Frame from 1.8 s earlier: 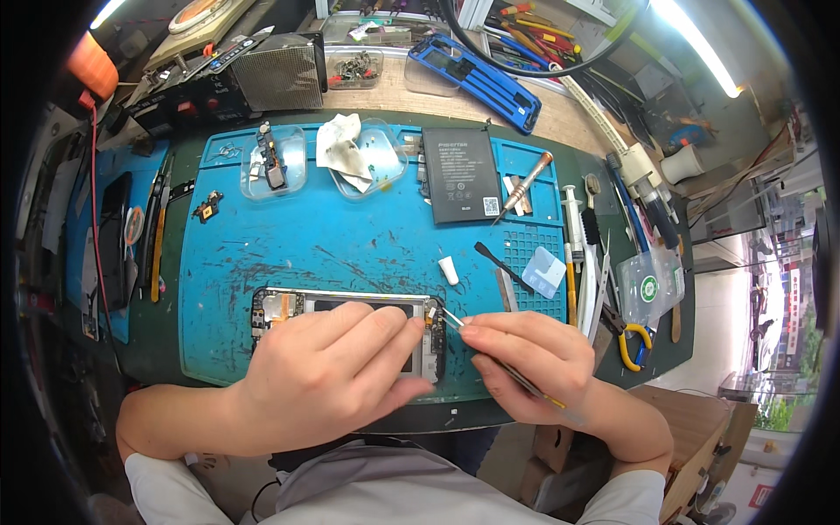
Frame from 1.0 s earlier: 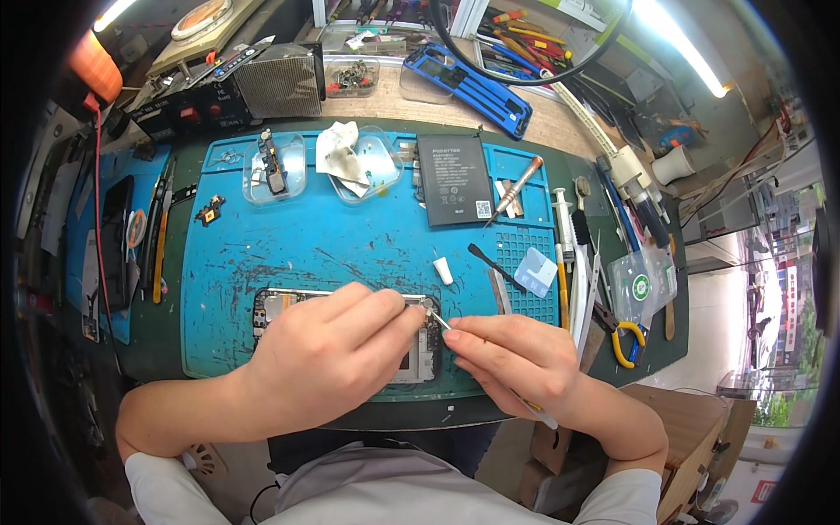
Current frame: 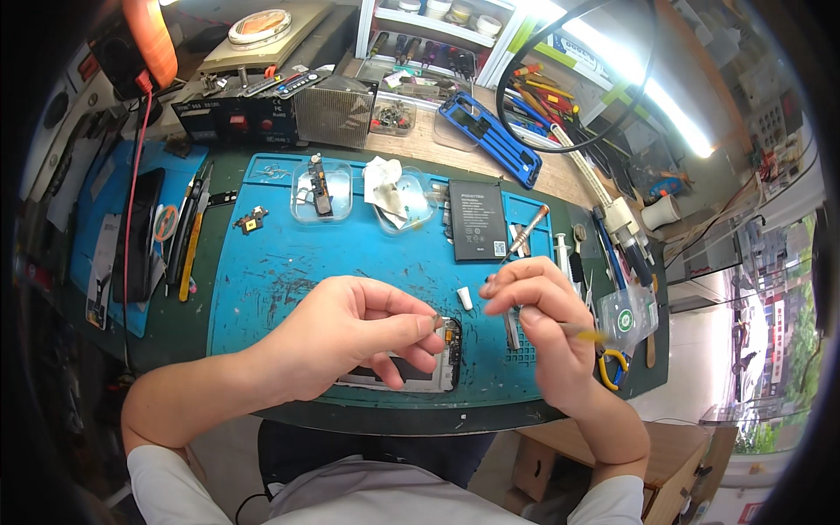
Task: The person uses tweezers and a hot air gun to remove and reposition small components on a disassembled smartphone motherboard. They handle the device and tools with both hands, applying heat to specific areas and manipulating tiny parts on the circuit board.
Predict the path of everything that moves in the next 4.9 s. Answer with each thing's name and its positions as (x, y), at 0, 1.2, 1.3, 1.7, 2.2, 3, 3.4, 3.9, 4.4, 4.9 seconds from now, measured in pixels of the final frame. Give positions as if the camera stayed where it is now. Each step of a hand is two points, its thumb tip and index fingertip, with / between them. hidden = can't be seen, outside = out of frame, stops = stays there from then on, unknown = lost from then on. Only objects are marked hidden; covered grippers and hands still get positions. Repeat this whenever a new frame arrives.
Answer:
metal tweezers with yellow tape: (558, 327) (503, 327) (503, 327) (502, 319) (496, 322) (485, 334) (481, 341) (486, 330) (480, 336) (474, 351)
tiny phone component: (438, 322) (444, 298) (447, 297) (449, 294) (445, 295) (443, 298) (440, 303) (441, 300) (441, 299) (437, 307)
left hand: (426, 320)/(431, 324) (437, 296)/(440, 308) (435, 295)/(440, 304) (434, 292)/(442, 297) (432, 295)/(441, 299) (427, 295)/(436, 300) (430, 301)/(436, 305) (429, 302)/(438, 304) (427, 299)/(437, 301) (423, 307)/(432, 309)
right hand: (507, 314)/(484, 296) (457, 311)/(456, 294) (459, 306)/(460, 291) (461, 300)/(462, 287) (460, 302)/(462, 290) (454, 306)/(456, 295) (458, 314)/(459, 296) (454, 307)/(458, 292) (457, 312)/(459, 292) (454, 323)/(454, 300)

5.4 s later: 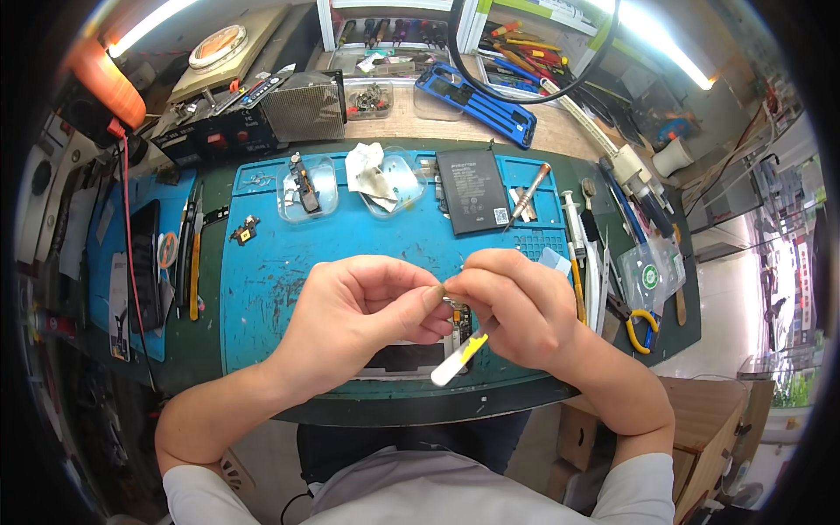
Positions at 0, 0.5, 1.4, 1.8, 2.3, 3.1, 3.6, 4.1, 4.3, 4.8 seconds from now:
metal tweezers with yellow tape: (483, 335) (486, 333) (500, 348) (518, 324) (512, 313) (522, 343) (574, 324) (579, 343) (560, 336) (551, 323)
gold-handled craft knife: (577, 282) (577, 282) (577, 282) (577, 282) (577, 282) (577, 282) (577, 282) (577, 282) (577, 282) (571, 253)
tiny phone component: (442, 289) (444, 290) (446, 309) (449, 301) (467, 285) hidden hidden hidden hidden hidden
left hand: (427, 291)/(439, 293) (425, 292)/(440, 295) (431, 311)/(441, 309) (433, 301)/(445, 302) (430, 290)/(444, 279) (472, 423)/(486, 359) (477, 417)/(494, 351) (492, 405)/(488, 344) (490, 410)/(486, 345) (475, 411)/(486, 346)
right hand: (463, 303)/(456, 277) (464, 311)/(458, 277) (464, 313)/(457, 293) (454, 299)/(458, 287) (480, 286)/(480, 279) (528, 352)/(524, 342) (572, 335)/(568, 326) (576, 330)/(572, 307) (583, 315)/(571, 292) (574, 294)/(568, 265)

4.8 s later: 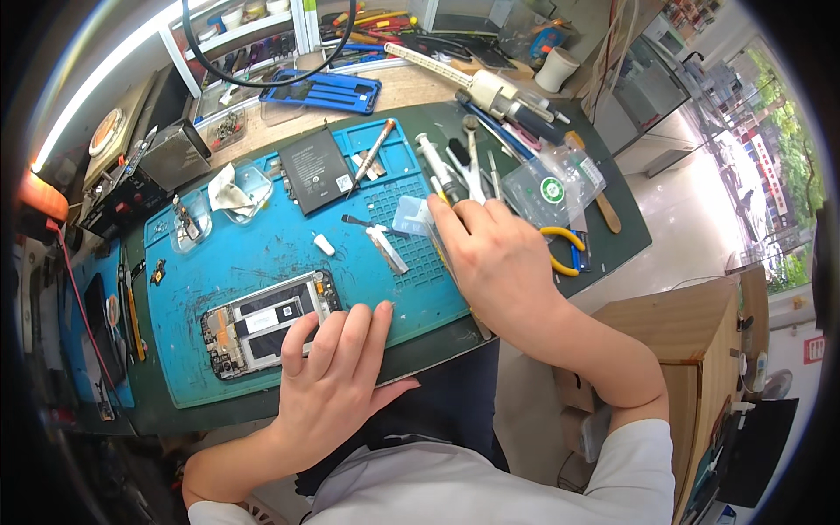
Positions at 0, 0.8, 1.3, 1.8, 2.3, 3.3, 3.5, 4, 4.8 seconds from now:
metal tweezers with yellow tape: (454, 273) (447, 312) (429, 224) stops
gold-handled craft knife: (442, 196) (473, 334) (471, 334) (473, 320) stops
left hand: (402, 383)/(378, 314) (413, 389)/(380, 325) (413, 389)/(381, 326) (397, 391)/(382, 331) (398, 386)/(384, 333) unknown
right hand: (462, 235)/(444, 209) (451, 347)/(434, 317) (456, 341)/(438, 307) (465, 334)/(439, 319) (469, 330)/(439, 318) (463, 332)/(438, 316) stops

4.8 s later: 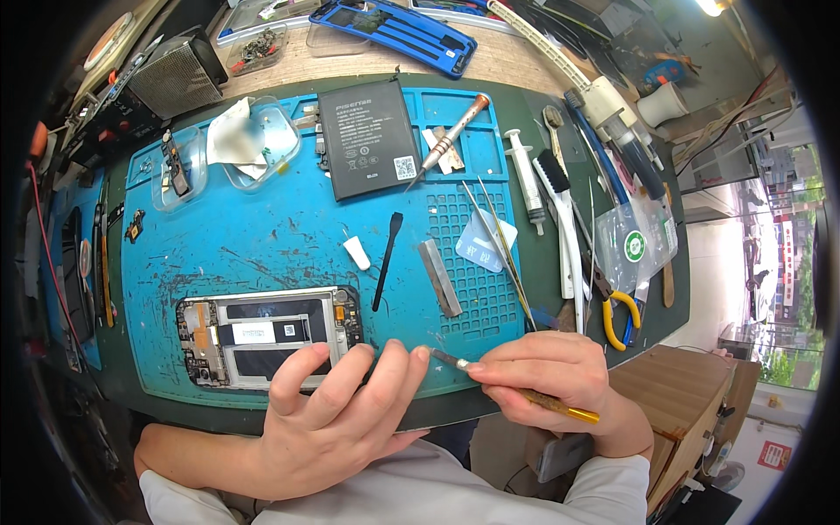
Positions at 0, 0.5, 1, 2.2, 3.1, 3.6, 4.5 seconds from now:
left hand: (410, 423)/(404, 360) (411, 422)/(403, 359) (411, 420)/(403, 359) (412, 424)/(402, 359) (418, 428)/(394, 354) (428, 425)/(402, 342) (427, 426)/(396, 348)

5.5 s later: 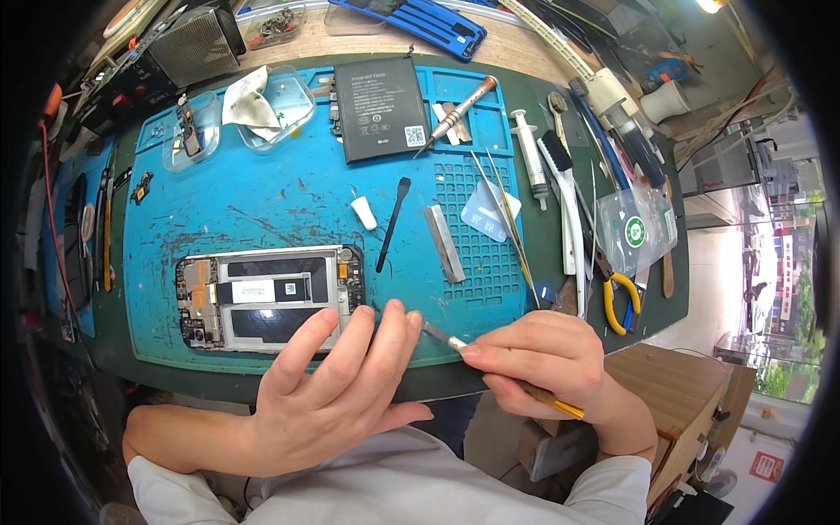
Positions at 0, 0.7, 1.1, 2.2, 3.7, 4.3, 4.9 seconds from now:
gold-handled craft knife: (504, 371) (504, 373) (503, 373) (489, 374) (480, 381) (485, 374) (486, 371)
right hand: (485, 373)/(470, 353) (484, 373)/(469, 357) (480, 374)/(465, 357) (474, 366)/(453, 355) (453, 370)/(449, 349) (464, 358)/(454, 343) (464, 359)/(451, 343)

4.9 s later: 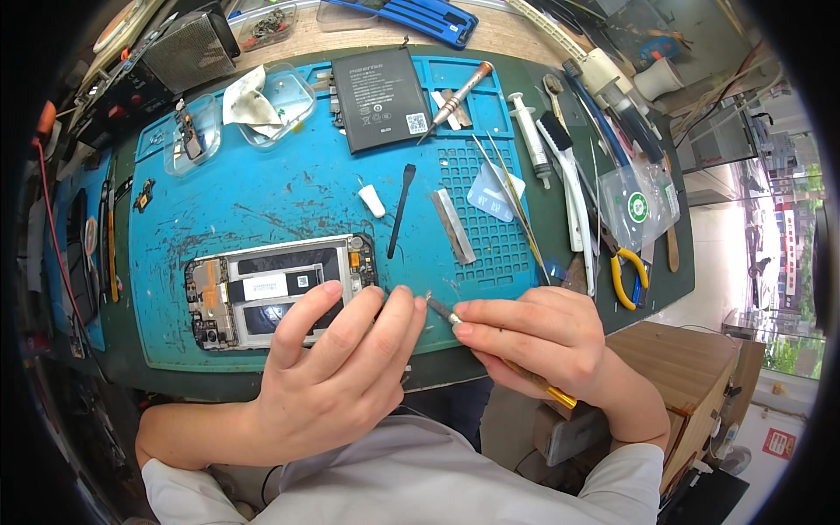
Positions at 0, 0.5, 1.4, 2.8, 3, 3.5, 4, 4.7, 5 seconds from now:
gold-handled craft knife: (501, 353) (499, 354) (529, 364) (565, 336) (544, 332) (523, 328) (483, 374) (511, 335) (509, 324)
tiny phone component: (428, 295) (426, 296) (447, 322) (439, 338) (435, 319) (422, 300) (413, 307) (425, 325) (427, 324)
left hand: (380, 356)/(400, 312) (376, 363)/(400, 309) (420, 333)/(427, 317) (418, 346)/(425, 344) (415, 325)/(431, 327) (398, 306)/(417, 316) (399, 317)/(405, 309) (406, 341)/(414, 333) (415, 338)/(417, 329)
right hand: (478, 343)/(465, 326) (468, 347)/(462, 321) (493, 361)/(482, 346) (461, 345)/(441, 331) (448, 322)/(443, 313) (430, 318)/(428, 291) (439, 338)/(432, 311) (450, 324)/(441, 314) (447, 320)/(430, 314)

